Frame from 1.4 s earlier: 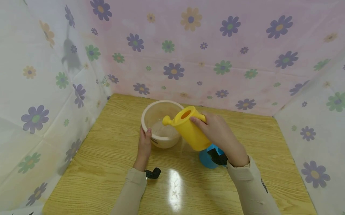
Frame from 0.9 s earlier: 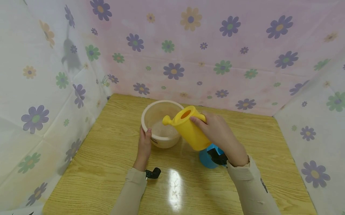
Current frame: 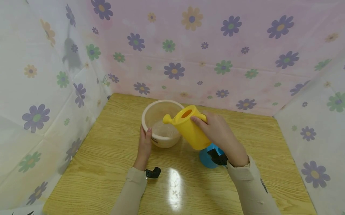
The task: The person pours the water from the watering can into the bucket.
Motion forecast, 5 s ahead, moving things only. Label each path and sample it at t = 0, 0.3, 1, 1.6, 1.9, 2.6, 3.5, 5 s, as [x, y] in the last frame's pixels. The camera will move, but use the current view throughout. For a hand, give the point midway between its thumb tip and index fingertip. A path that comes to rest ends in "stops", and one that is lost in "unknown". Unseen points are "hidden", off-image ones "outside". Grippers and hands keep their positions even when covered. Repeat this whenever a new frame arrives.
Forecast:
yellow watering can: [194, 128] [194, 129] [202, 141] [205, 154] [206, 155] [223, 137] [211, 154] [227, 126]
right hand: [199, 123] [201, 125] [217, 140] [224, 158] [226, 162] [251, 150] [231, 162] [243, 134]

